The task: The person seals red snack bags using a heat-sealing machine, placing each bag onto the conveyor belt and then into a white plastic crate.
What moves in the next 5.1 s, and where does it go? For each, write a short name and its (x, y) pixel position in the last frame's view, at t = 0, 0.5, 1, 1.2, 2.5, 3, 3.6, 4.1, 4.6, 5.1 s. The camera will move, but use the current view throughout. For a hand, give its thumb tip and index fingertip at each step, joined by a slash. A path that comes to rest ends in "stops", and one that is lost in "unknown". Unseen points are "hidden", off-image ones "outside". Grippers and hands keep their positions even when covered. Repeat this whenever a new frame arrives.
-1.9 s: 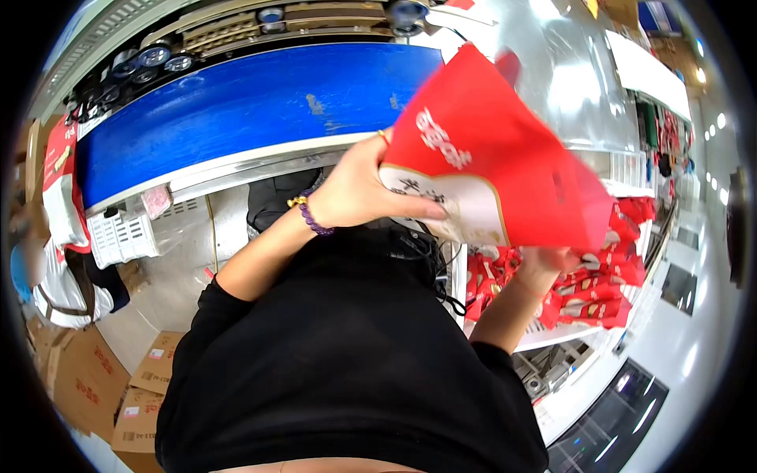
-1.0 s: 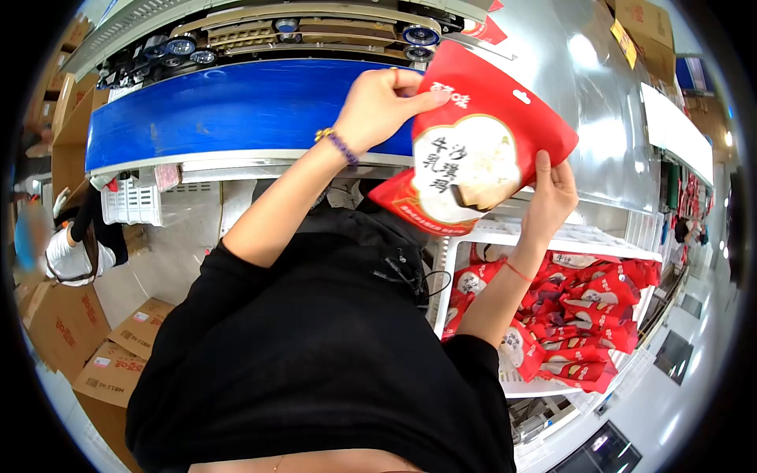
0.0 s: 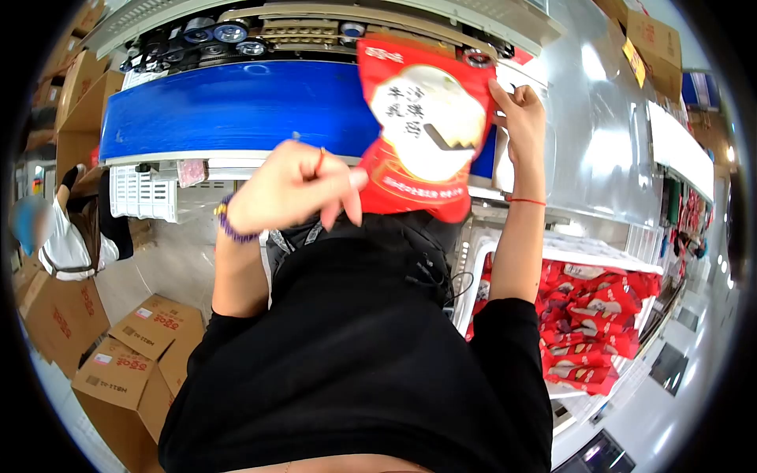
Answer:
red snack bag: (423, 124) (418, 161) (418, 161) (418, 161) hidden hidden hidden hidden hidden hidden
red snack bag: hidden (537, 331) (523, 314) (556, 306) (547, 202) (529, 176) (503, 158) (414, 150) stops
red snack bag: hidden hidden hidden hidden hidden hidden hidden hidden (484, 277) (522, 301)
left hand: (363, 172)/(349, 208) (490, 287)/(470, 296) (478, 260)/(476, 265) (477, 259)/(515, 247) (472, 155)/(464, 144) (487, 99)/(482, 104) (456, 68)/(453, 85) (379, 150)/(381, 167) (507, 248)/(504, 256) (491, 249)/(515, 214)
right hand: (498, 84)/(520, 102) (509, 304)/(519, 306) (504, 324)/(508, 327) (528, 318)/(533, 316) (555, 212)/(563, 201) (570, 155)/(566, 153) (549, 117)/(565, 130) (523, 134)/(533, 144) (477, 280)/(495, 269) (539, 309)/(540, 303)

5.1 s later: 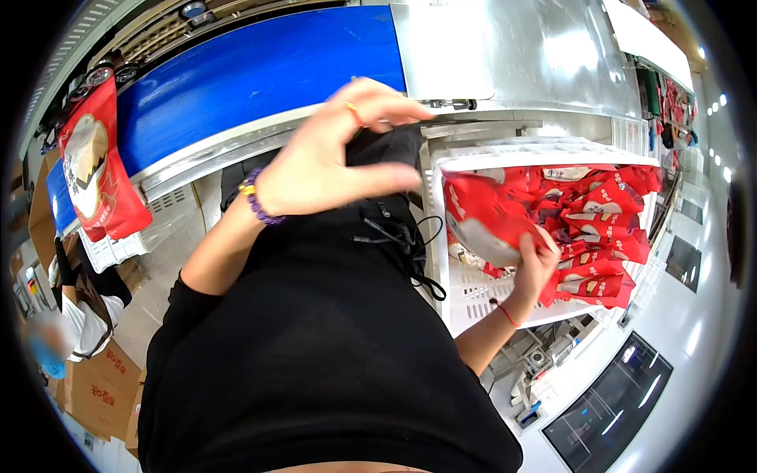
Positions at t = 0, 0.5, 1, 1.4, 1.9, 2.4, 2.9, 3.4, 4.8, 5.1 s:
red snack bag: (491, 222) (331, 138) (388, 80) (429, 56) (378, 54) (188, 111) (188, 111) (188, 111) hidden hidden
red snack bag: (529, 279) (529, 279) (529, 279) (529, 279) (529, 279) (529, 279) (529, 266) (535, 246) (391, 52) (422, 49)
left hand: (402, 172)/(422, 119) (342, 99)/(346, 78) (357, 37)/(355, 43) outside/(378, 4) outside/(296, 14) (251, 122)/(269, 133) (456, 181)/(450, 193) (438, 182)/(435, 185) (365, 24)/(364, 33) outside/(389, 9)
right hand: (518, 227)/(518, 219) (474, 155)/(486, 111) (491, 72)/(484, 60) (514, 35)/(510, 36) outside/(461, 0) (424, 34)/(432, 42) (550, 267)/(566, 283) (580, 263)/(583, 261) (504, 58)/(484, 49) (522, 38)/(516, 35)

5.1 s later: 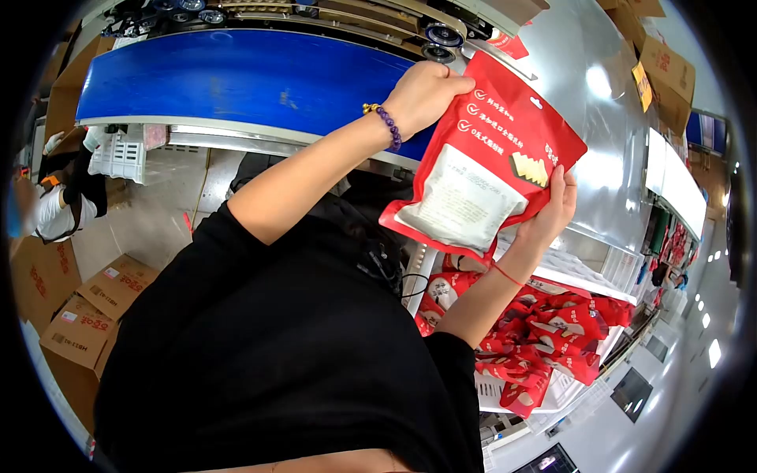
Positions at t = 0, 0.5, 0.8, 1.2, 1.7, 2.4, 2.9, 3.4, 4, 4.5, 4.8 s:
red snack bag: (485, 166) (388, 130) (339, 110) (335, 131) (335, 131) (335, 131) (335, 131) hidden hidden hidden hidden
red snack bag: hidden hidden hidden hidden (518, 361) (409, 182) (445, 202) (494, 167) (483, 164) (419, 125) (329, 120)
left hand: (471, 79)/(466, 92) (390, 37)/(380, 63) (273, 117)/(260, 167) (402, 292)/(374, 313) (422, 278)/(404, 290) (401, 215)/(415, 159) (403, 179)/(404, 156) (452, 69)/(450, 83) (470, 83)/(464, 97) (382, 36)/(373, 61) (303, 104)/(297, 137)
right hand: (562, 164)/(558, 159) (520, 98)/(533, 118) (471, 65)/(489, 88) (551, 282)/(558, 288) (530, 369)/(528, 366) (486, 247)/(547, 227) (524, 229)/(521, 205) (556, 166)/(559, 169) (557, 157)/(565, 170) (512, 96)/(525, 114) (465, 75)/(477, 83)

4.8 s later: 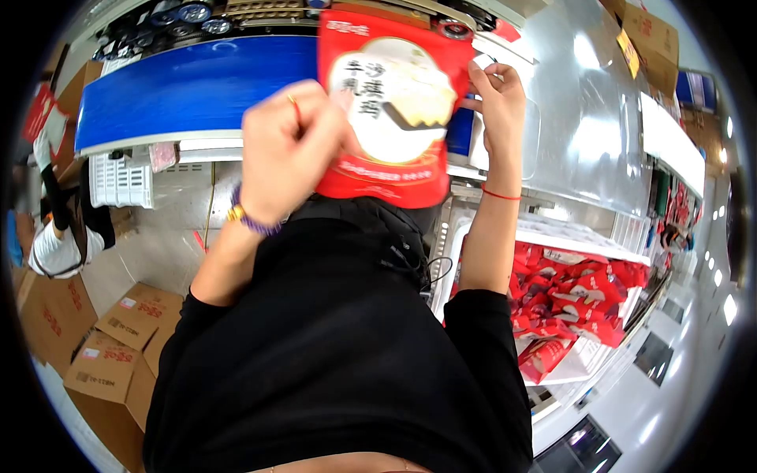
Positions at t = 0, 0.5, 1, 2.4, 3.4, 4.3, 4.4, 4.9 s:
red snack bag: (544, 357) (544, 357) (552, 354) (497, 190) (447, 114) (67, 143) stops
red snack bag: (524, 329) (524, 329) (524, 329) hidden hidden (460, 326) (460, 328) (465, 316)
left hand: (347, 103)/(340, 136) (480, 238)/(464, 254) (477, 240)/(454, 259) (456, 168)/(457, 154) (398, 32)/(394, 45) (464, 249)/(464, 258) (465, 252)/(461, 260) (440, 243)/(432, 253)
right hand: (477, 65)/(487, 72) (538, 310)/(528, 299) (553, 360)/(549, 351) (528, 201)/(533, 191) (522, 79)/(536, 98) (488, 321)/(497, 333) (470, 324)/(478, 336) (452, 306)/(460, 302)

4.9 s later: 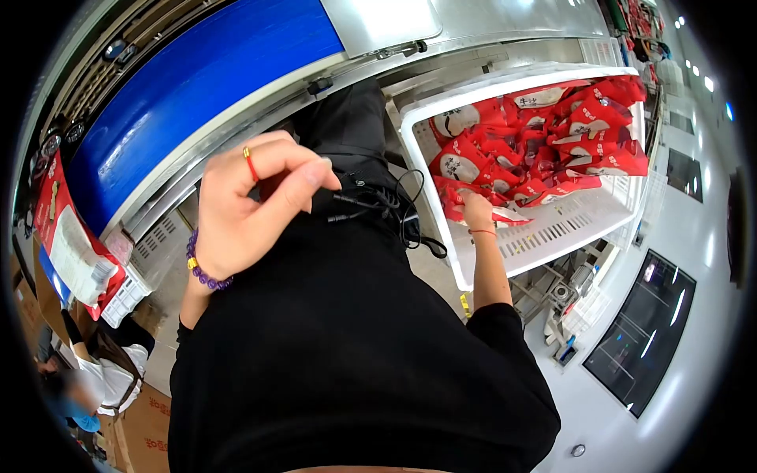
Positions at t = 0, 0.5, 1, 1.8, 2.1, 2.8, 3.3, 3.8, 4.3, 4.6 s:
red snack bag: (478, 206) (495, 188) (273, 174) (280, 150) (288, 138) outside (293, 2) (144, 104) stops
left hand: (320, 164)/(324, 179) (342, 196)/(330, 75) (253, 180)/(235, 135) (265, 157)/(262, 130) (279, 133)/(275, 115) outside/(297, 1) outside (120, 141)/(138, 138) (355, 152)/(364, 156) (409, 150)/(411, 154)
right hand: (457, 203)/(462, 195) (561, 167)/(563, 135) (345, 194)/(323, 104) (348, 155)/(372, 66) (355, 123)/(359, 106) outside outside outside (494, 130)/(500, 139) (541, 129)/(543, 132)

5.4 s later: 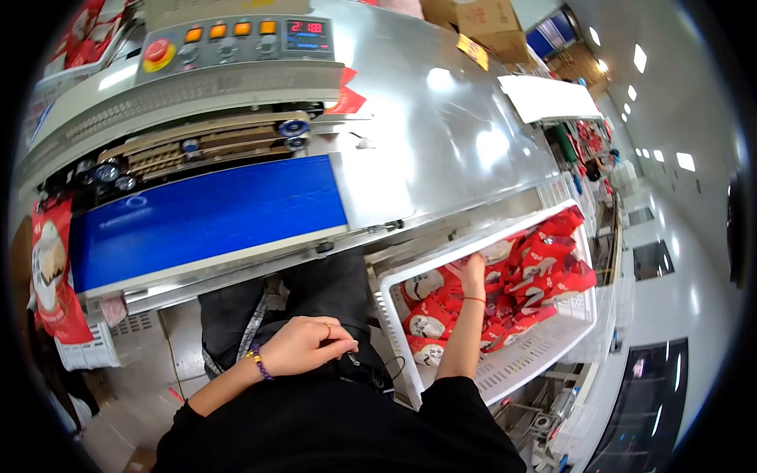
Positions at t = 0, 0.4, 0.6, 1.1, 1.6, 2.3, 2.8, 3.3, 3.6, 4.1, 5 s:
red snack bag: (483, 258) (481, 273) (406, 306) (331, 238) (351, 219) (308, 205) (244, 221) (244, 221) (244, 221) (244, 221) hidden
red snack bag: hidden hidden hidden hidden hidden hidden hidden (513, 328) (505, 332) (463, 309) (349, 246)
left hand: (351, 341)/(352, 344) (340, 327)/(345, 313) (361, 326)/(378, 277) (336, 276)/(317, 238) (328, 178)/(324, 176) (249, 153)/(255, 164) (296, 242)/(298, 239) (374, 263)/(375, 265) (367, 282)/(366, 281) (428, 335)/(437, 280) (321, 233)/(324, 225)
right hand: (474, 243)/(467, 244) (483, 262)/(489, 261) (417, 293)/(424, 302) (418, 252)/(437, 221) (415, 180)/(407, 176) (359, 136)/(377, 140) (450, 201)/(460, 205) (533, 301)/(533, 310) (507, 316)/(521, 304) (500, 289)/(517, 273) (375, 260)/(386, 228)

